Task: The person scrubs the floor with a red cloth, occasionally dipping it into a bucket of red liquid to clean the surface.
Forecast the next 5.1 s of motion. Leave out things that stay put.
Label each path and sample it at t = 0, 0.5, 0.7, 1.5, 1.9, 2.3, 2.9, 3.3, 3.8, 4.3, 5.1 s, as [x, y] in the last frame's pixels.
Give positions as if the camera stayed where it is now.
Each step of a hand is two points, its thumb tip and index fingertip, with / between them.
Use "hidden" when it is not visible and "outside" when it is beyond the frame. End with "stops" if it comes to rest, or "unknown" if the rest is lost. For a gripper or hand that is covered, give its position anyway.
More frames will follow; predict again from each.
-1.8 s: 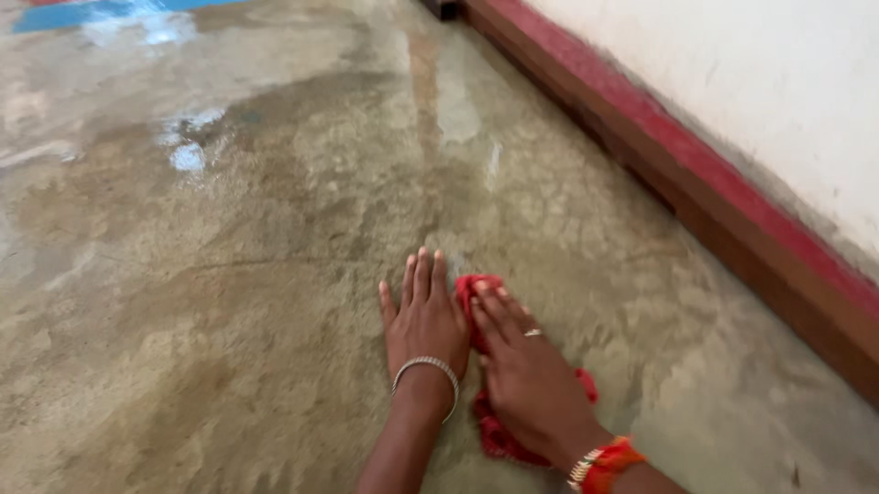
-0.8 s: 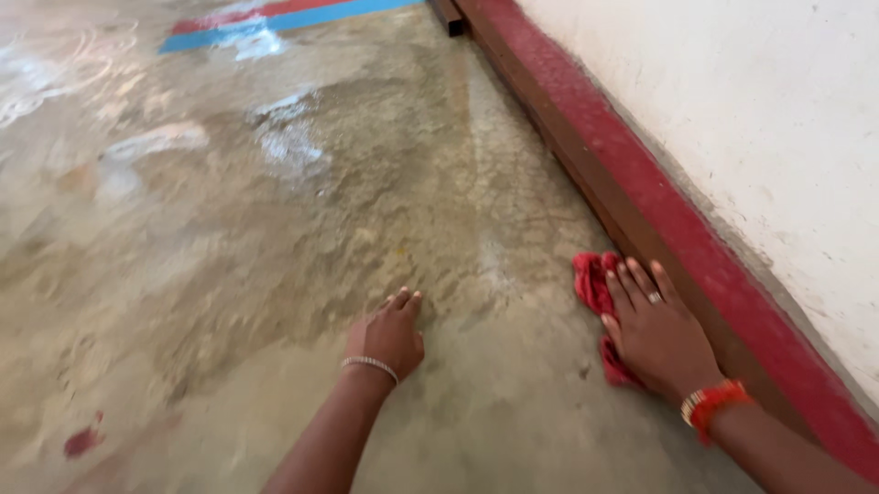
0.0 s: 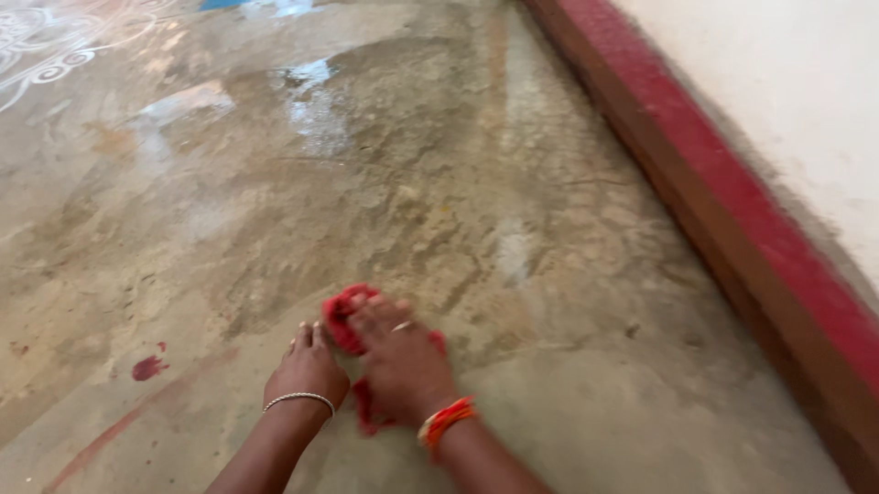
red cloth: [368, 346] [693, 350] [607, 370] [465, 363] [136, 378] [258, 358] outside [180, 323] outside [51, 438] outside
left hand: [336, 361]/[318, 319] [431, 344]/[405, 300] [405, 340]/[396, 305] [494, 372]/[475, 322] [159, 396]/[126, 362] [322, 385]/[265, 341] outside [210, 356]/[188, 315] outside [124, 472]/[88, 436] outside
right hand: [374, 360]/[368, 304] [684, 361]/[690, 317] [573, 396]/[584, 332] [488, 360]/[487, 313] [308, 328]/[323, 287] [345, 303]/[364, 281] [222, 423]/[257, 351] [195, 425]/[245, 334] [235, 403]/[258, 314] [237, 401]/[269, 335] [535, 486]/[535, 356]

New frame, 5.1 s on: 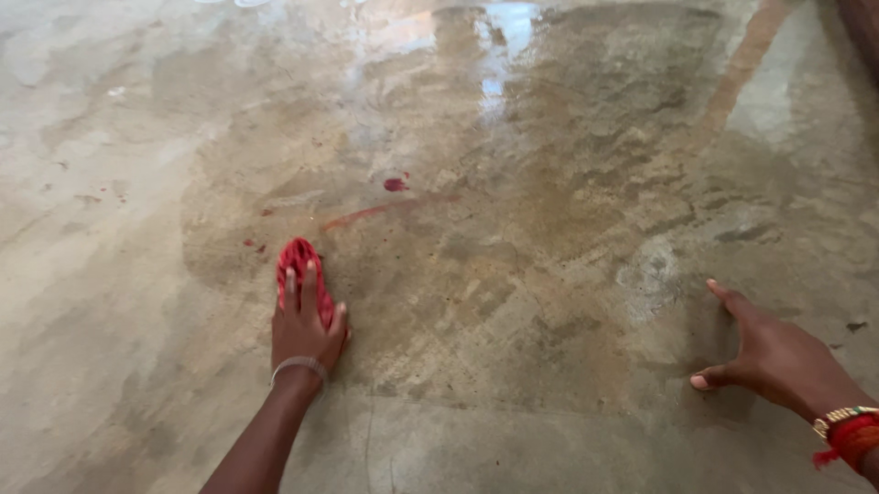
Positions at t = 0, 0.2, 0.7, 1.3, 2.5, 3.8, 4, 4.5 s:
red cloth: [301, 277] [395, 220] [860, 374] [477, 276] [345, 285] outside outside outside
left hand: [351, 301]/[322, 252] [437, 258]/[411, 215] outside [528, 305]/[512, 263] [341, 254]/[335, 263] unknown
right hand: [693, 387]/[720, 287] [685, 380]/[720, 275] outside outside/[878, 301] [516, 293]/[519, 252] outside unknown

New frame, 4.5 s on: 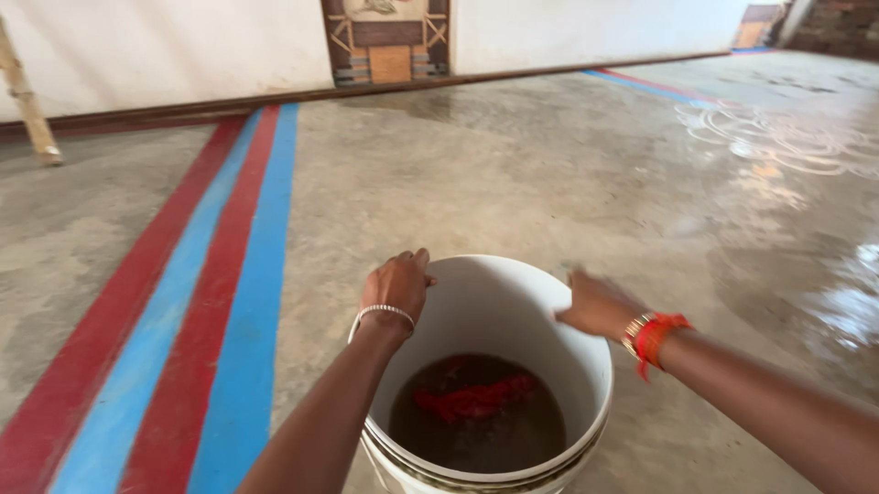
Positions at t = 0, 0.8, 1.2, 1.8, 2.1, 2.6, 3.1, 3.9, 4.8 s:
red cloth: [474, 399] [474, 399] [474, 399] [474, 399] [474, 399] [328, 398] [271, 329] [259, 315] [362, 225]
white plastic bucket: [481, 377] [362, 366] [320, 375] [292, 365] [270, 341] stops
left hand: [430, 273]/[419, 274] [265, 307]/[254, 285] [266, 290]/[260, 256] [225, 327]/[177, 283] [307, 349]/[278, 316] [335, 391]/[339, 388] [249, 305]/[258, 302] [225, 292]/[264, 298] [310, 205]/[321, 234]
right hand: [554, 309]/[569, 269] [440, 271]/[434, 246] [377, 256]/[365, 243] [319, 285]/[263, 246] [309, 281]/[260, 240] [268, 277]/[234, 227] [304, 262]/[304, 282] [232, 269]/[242, 292] [352, 210]/[355, 218]

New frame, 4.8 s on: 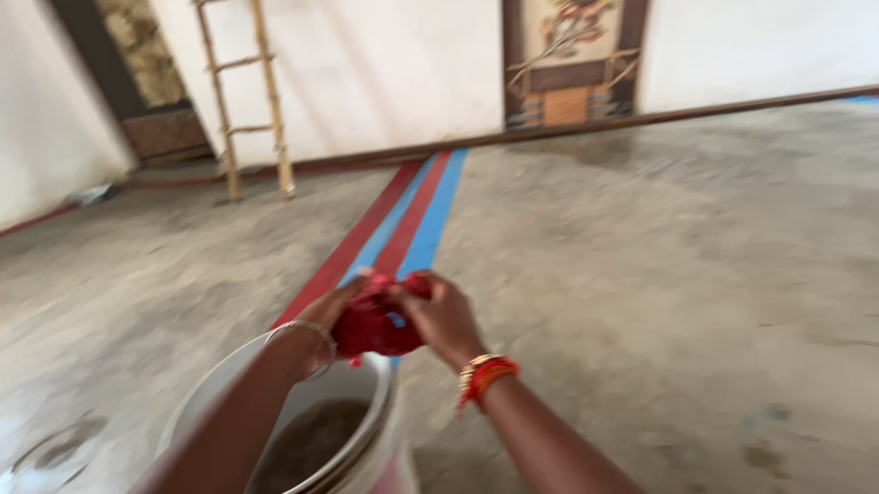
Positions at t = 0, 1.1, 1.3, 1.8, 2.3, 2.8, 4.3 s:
red cloth: [378, 318] outside outside outside outside outside [798, 260]
left hand: [365, 275]/[381, 300] outside outside outside outside outside [711, 297]/[700, 281]
right hand: [397, 289]/[405, 294] outside outside outside outside outside outside

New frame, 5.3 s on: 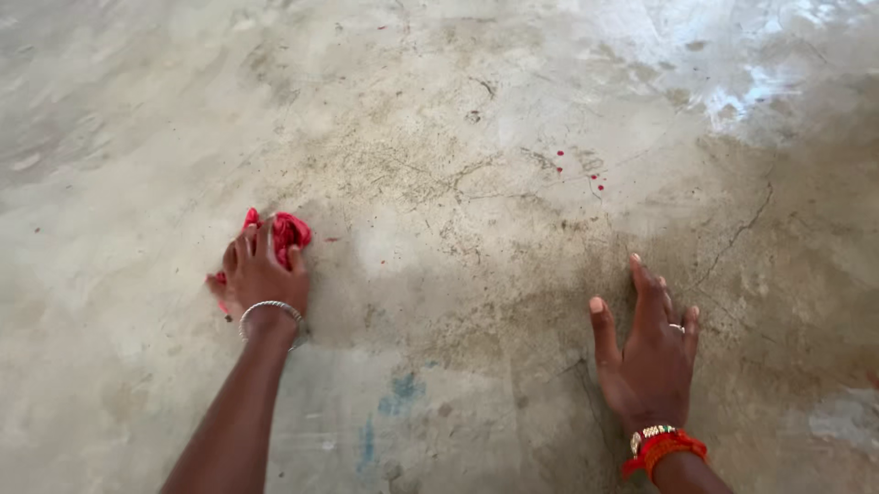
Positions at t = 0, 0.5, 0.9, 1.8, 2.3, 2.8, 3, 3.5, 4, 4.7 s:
red cloth: [268, 250] [530, 341] [230, 297] [395, 361] [411, 325] [228, 402] [550, 462] [616, 281] [700, 305] outside
left hand: [307, 259]/[277, 224] [542, 377]/[564, 337] [274, 288]/[245, 256] [475, 386]/[457, 343] [440, 337]/[437, 294] [292, 391]/[259, 353] [616, 479]/[615, 417] [684, 282]/[663, 245] [738, 322]/[733, 290] outside
right hand: [595, 312]/[640, 270] [579, 312]/[614, 273] [511, 380]/[545, 319] [688, 435]/[699, 381] [516, 456]/[556, 368] [519, 464]/[538, 374] [677, 450]/[701, 391] outside outside outside

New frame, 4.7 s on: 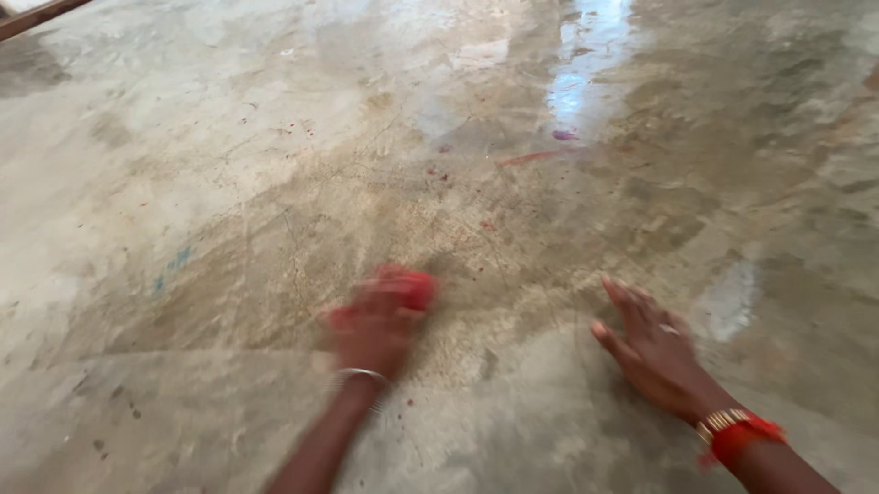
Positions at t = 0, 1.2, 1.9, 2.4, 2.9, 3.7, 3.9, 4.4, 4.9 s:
red cloth: [391, 298] [541, 330] [801, 367] outside outside outside outside outside outside
left hand: [414, 308]/[402, 279] [568, 355]/[560, 314] [678, 416]/[667, 404] outside outside outside outside outside outside
right hand: [603, 330]/[620, 277] [762, 425]/[798, 359] [776, 411]/[772, 366] outside outside outside outside outside outside

